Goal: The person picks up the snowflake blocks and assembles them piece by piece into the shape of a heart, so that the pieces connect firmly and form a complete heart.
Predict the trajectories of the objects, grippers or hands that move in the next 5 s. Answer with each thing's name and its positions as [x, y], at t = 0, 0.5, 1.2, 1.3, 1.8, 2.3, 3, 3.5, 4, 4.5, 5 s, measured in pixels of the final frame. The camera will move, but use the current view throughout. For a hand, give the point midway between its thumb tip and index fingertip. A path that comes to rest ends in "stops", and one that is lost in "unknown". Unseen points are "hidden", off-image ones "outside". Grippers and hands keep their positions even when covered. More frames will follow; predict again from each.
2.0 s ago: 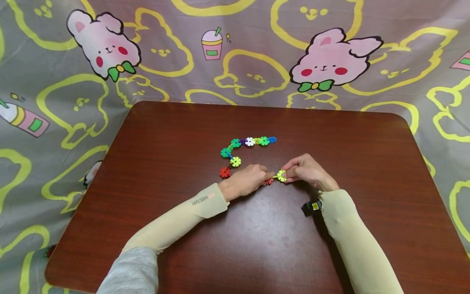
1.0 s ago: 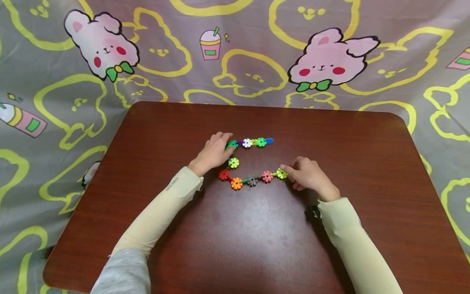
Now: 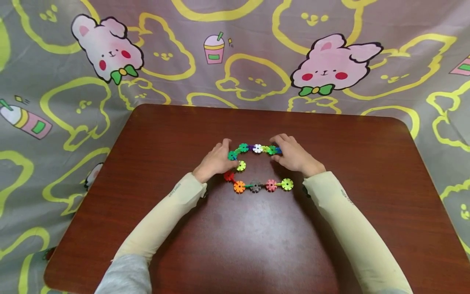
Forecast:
multicolored snowflake block chain: [255, 167] [259, 168] [265, 164] [263, 166] [264, 166] [264, 167] [267, 165] stops
left hand: [235, 151] [243, 144] [254, 185] [255, 187] [261, 188] [262, 191] [258, 186] [258, 182] [257, 181] stops
right hand: [271, 150] [276, 158] [284, 167] [282, 169] [289, 172] [281, 186] [272, 187] [270, 184] [270, 183] stops

